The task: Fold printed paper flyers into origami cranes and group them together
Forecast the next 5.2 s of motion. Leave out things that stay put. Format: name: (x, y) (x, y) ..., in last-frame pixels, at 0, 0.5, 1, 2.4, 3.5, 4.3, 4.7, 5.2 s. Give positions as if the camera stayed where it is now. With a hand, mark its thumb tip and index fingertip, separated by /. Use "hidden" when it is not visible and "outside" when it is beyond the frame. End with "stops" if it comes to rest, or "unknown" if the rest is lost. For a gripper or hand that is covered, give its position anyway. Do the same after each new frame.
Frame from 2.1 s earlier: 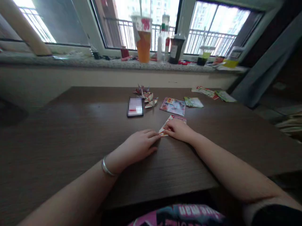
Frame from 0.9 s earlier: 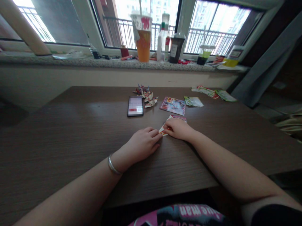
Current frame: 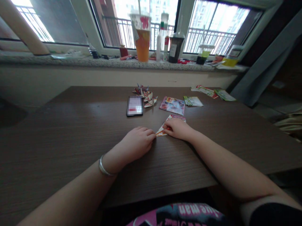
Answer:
left hand: (152, 142)/(156, 140) (150, 140)/(154, 141) (153, 141)/(159, 137) (154, 143)/(159, 135) (155, 141)/(160, 135) (151, 141)/(155, 140) (149, 140)/(153, 139) (146, 140)/(152, 140)

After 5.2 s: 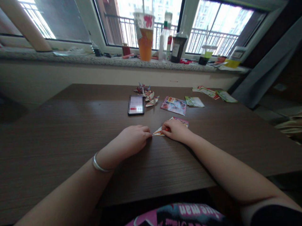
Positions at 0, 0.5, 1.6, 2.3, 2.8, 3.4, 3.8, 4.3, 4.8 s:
folded printed paper flyer: (170, 126) (169, 127) (161, 126) (156, 127) (156, 126) (155, 126) (153, 124) stops
left hand: (146, 139)/(152, 139) (150, 138)/(156, 136) (155, 141)/(158, 140) (154, 145)/(158, 139) (155, 146)/(160, 132) (156, 145)/(159, 131) (156, 141)/(156, 128) stops
right hand: (162, 132)/(164, 132) (162, 133)/(164, 133) (163, 129)/(163, 121) (161, 132)/(159, 129) (161, 132)/(159, 129) (161, 131)/(156, 126) (160, 139)/(156, 139) (158, 142)/(156, 143) (161, 135)/(159, 134)

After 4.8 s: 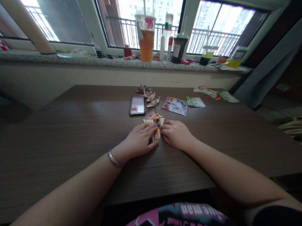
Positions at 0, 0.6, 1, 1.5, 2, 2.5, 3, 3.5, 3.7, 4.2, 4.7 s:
folded printed paper flyer: (155, 124) (156, 126) (156, 126) (154, 124) (154, 124) (158, 127) (160, 127) (164, 125) (164, 125) (164, 124) (160, 126)
left hand: (159, 141)/(158, 128) (159, 144)/(158, 128) (159, 144)/(158, 129) (155, 140)/(154, 132) (153, 138)/(154, 134) (153, 134)/(154, 135) (149, 132)/(149, 134) (143, 128)/(142, 130) (142, 128)/(140, 130) (137, 128)/(136, 130) (153, 134)/(152, 135)
right hand: (162, 135)/(161, 134) (165, 129)/(163, 126) (168, 126)/(166, 122) (165, 126)/(160, 119) (163, 128)/(161, 127) (161, 133)/(160, 133) (167, 129)/(166, 131) (172, 126)/(171, 126) (172, 125)/(172, 126) (173, 125)/(173, 125) (166, 130)/(165, 131)

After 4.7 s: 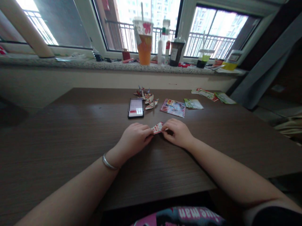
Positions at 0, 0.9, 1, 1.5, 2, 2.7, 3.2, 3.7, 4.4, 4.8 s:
folded printed paper flyer: (159, 128) (157, 128) (157, 128) (156, 129) (156, 128) (159, 136) stops
left hand: (152, 136)/(151, 137) (149, 137)/(148, 139) (148, 137)/(147, 139) (151, 138)/(152, 140) (148, 136)/(152, 133) (152, 144)/(159, 141) (150, 145)/(159, 141) (152, 141)/(158, 139) (147, 126)/(143, 111) (146, 132)/(147, 125)
right hand: (165, 131)/(163, 132) (167, 132)/(165, 133) (167, 132)/(165, 132) (164, 132)/(163, 132) (163, 134)/(162, 129) (167, 126)/(162, 126) (169, 125)/(170, 131) (168, 140)/(164, 128) (167, 141)/(164, 125) (167, 141)/(164, 125)

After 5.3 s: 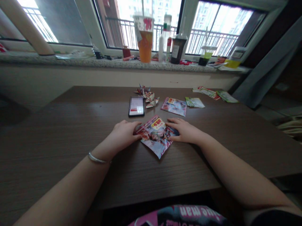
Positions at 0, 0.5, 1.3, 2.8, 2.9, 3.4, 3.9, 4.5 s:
folded printed paper flyer: (157, 135) (158, 132) (159, 132) (155, 132) (155, 132) (156, 131) (156, 129) (157, 126)
left hand: (143, 135)/(141, 124) (139, 130)/(140, 128) (148, 135)/(158, 136) (157, 148)/(167, 143) (157, 148)/(167, 143) (157, 148)/(166, 144) (156, 147)/(166, 142) (157, 150)/(164, 137)
right hand: (168, 139)/(164, 123) (168, 134)/(168, 122) (170, 131)/(167, 125) (169, 134)/(166, 133) (168, 133)/(166, 132) (167, 129)/(168, 128) (168, 127)/(171, 125) (169, 125)/(172, 125)

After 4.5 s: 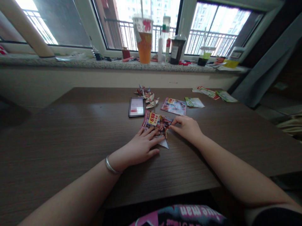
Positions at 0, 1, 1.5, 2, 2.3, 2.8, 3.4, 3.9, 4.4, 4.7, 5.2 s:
left hand: (158, 151)/(165, 138) (160, 155)/(165, 139) (160, 156)/(165, 138) (158, 155)/(164, 138) (158, 153)/(164, 138) (158, 150)/(163, 134) (157, 146)/(160, 120) (157, 143)/(158, 118) (156, 140)/(157, 116) (155, 137)/(154, 112) (155, 133)/(156, 119)
right hand: (170, 126)/(172, 126) (171, 124)/(172, 124) (169, 129)/(171, 129) (171, 125)/(170, 118) (170, 127)/(172, 127) (169, 128)/(169, 125) (167, 124)/(165, 121) (166, 130)/(164, 129) (166, 131)/(165, 133) (166, 132)/(163, 129) (163, 132)/(161, 128)

